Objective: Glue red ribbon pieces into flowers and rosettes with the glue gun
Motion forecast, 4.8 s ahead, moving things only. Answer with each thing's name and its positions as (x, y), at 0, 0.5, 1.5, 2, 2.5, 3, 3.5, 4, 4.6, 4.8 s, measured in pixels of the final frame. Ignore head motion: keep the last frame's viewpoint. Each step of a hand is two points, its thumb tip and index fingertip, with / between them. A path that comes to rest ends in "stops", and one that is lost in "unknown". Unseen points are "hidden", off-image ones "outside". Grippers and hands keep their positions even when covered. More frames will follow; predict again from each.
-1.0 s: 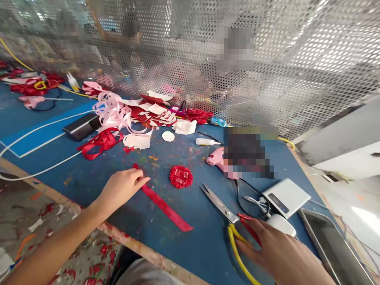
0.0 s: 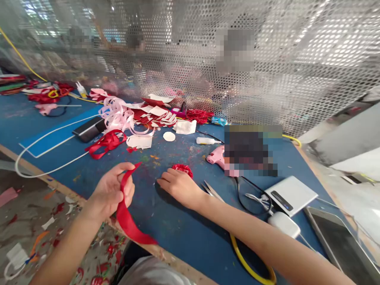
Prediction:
scissors with yellow and red handles: (229, 218) (229, 218) (229, 218) (270, 230) (235, 205) (234, 210) stops
red satin ribbon strip: (123, 214) (79, 195) (175, 183) (173, 177) (175, 175) (177, 177) (182, 179) (183, 181) (180, 179) (180, 179)
left hand: (122, 194)/(131, 168) (86, 169)/(82, 159) (185, 172)/(190, 158) (178, 172)/(185, 155) (178, 169)/(186, 156) (182, 163)/(178, 141) (186, 168)/(188, 168) (187, 168)/(190, 172) (185, 170)/(176, 167) (186, 173)/(178, 167)
right hand: (163, 185)/(163, 185) (109, 275)/(114, 222) (258, 251)/(244, 228) (240, 226)/(258, 230) (226, 208)/(243, 218) (198, 167)/(199, 169) (191, 162)/(189, 163) (194, 164)/(185, 165) (188, 162)/(193, 156) (189, 161)/(194, 157)

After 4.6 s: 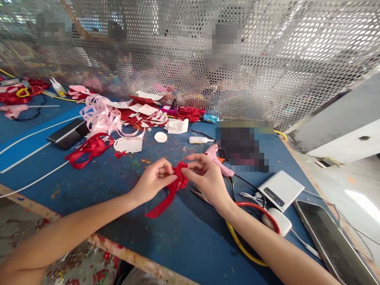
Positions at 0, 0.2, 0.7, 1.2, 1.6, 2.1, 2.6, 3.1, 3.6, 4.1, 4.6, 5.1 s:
red satin ribbon strip: (173, 187) (173, 186) (171, 184) (176, 188) (176, 187) (176, 184) (178, 188) (176, 189) (177, 187) (176, 188) (167, 184) (184, 183)
left hand: (178, 176)/(168, 173) (179, 179)/(170, 172) (179, 178)/(173, 167) (177, 172)/(178, 166) (175, 168)/(174, 170) (175, 173)/(173, 173) (174, 169)/(176, 170) (174, 170)/(167, 168) (174, 174)/(176, 167) (176, 178)/(183, 169) (172, 169)/(178, 159) (187, 168)/(196, 162)
right hand: (180, 168)/(186, 160) (181, 166)/(187, 160) (180, 168)/(183, 164) (181, 165)/(180, 177) (179, 167)/(179, 182) (176, 173)/(178, 170) (183, 172)/(179, 172) (175, 174)/(178, 170) (180, 169)/(187, 166) (180, 168)/(188, 167) (249, 221)/(248, 220) (244, 203)/(240, 199)

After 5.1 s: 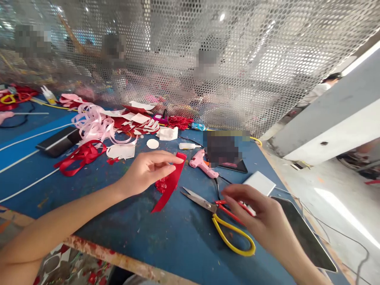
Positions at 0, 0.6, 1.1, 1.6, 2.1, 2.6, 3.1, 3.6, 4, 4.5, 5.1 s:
red satin ribbon strip: (172, 180) (189, 176) (204, 173) (205, 174) (202, 176) (199, 174) (197, 174) (198, 177) (199, 178) (199, 178) (196, 174)
left hand: (175, 168)/(182, 162) (191, 163)/(200, 162) (199, 154)/(199, 154) (204, 171)/(212, 163) (205, 169)/(204, 165) (202, 167)/(199, 165) (201, 168)/(197, 163) (202, 167)/(198, 163) (202, 167)/(200, 163) (203, 169)/(198, 162) (200, 164)/(192, 159)
right hand: (222, 197)/(220, 194) (196, 170)/(197, 166) (218, 168)/(215, 168) (218, 170)/(215, 169) (207, 172)/(209, 172) (205, 170)/(207, 170) (202, 170)/(202, 165) (204, 170)/(204, 168) (206, 170)/(204, 168) (210, 172)/(201, 172) (202, 166)/(201, 168)

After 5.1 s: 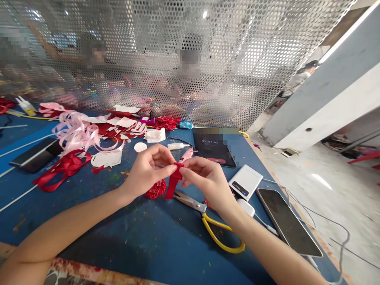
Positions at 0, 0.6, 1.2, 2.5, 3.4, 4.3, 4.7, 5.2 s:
right hand: (179, 168)/(180, 169) (178, 169)/(180, 174) (176, 170)/(176, 172) (181, 169)/(182, 167) (185, 175)/(179, 175) (183, 168)/(184, 166) (182, 169)/(183, 167) (174, 176)/(176, 174)

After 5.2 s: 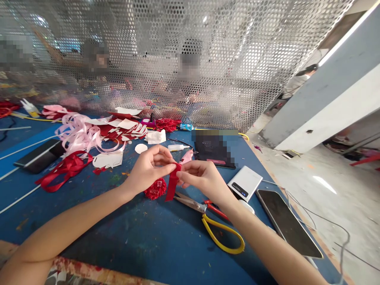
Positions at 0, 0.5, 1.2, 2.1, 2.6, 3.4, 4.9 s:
scissors with yellow and red handles: (204, 210) (204, 210) (204, 210) (236, 230) (235, 236) hidden (225, 240)
red satin ribbon strip: (174, 179) (179, 175) (170, 174) (169, 194) (169, 200) (169, 194) (174, 204)
left hand: (177, 166)/(169, 158) (180, 172)/(181, 165) (174, 174)/(176, 165) (170, 193)/(177, 181) (170, 200)/(179, 188) (170, 194)/(178, 183) (172, 209)/(181, 196)
right hand: (174, 176)/(176, 174) (181, 164)/(182, 169) (226, 225)/(220, 216) (239, 243)/(257, 259) (241, 256)/(266, 261) unknown

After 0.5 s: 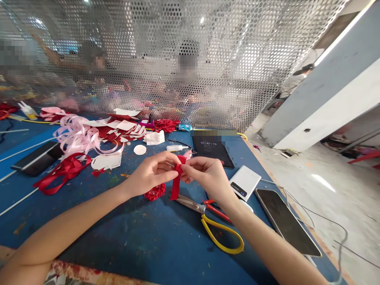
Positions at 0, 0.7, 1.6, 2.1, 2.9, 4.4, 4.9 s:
scissors with yellow and red handles: (202, 210) (202, 210) (234, 230) (234, 237) hidden (225, 242) (221, 239)
red satin ribbon strip: (178, 176) (168, 174) (167, 194) (167, 201) (167, 194) (172, 205) (172, 208)
left hand: (178, 173)/(179, 166) (172, 174)/(174, 166) (168, 193)/(175, 181) (168, 201)/(177, 189) (168, 195)/(176, 184) (171, 209)/(180, 197) (170, 216)/(182, 201)
right hand: (179, 164)/(180, 169) (225, 225)/(219, 216) (237, 243)/(256, 259) (239, 256)/(264, 260) unknown

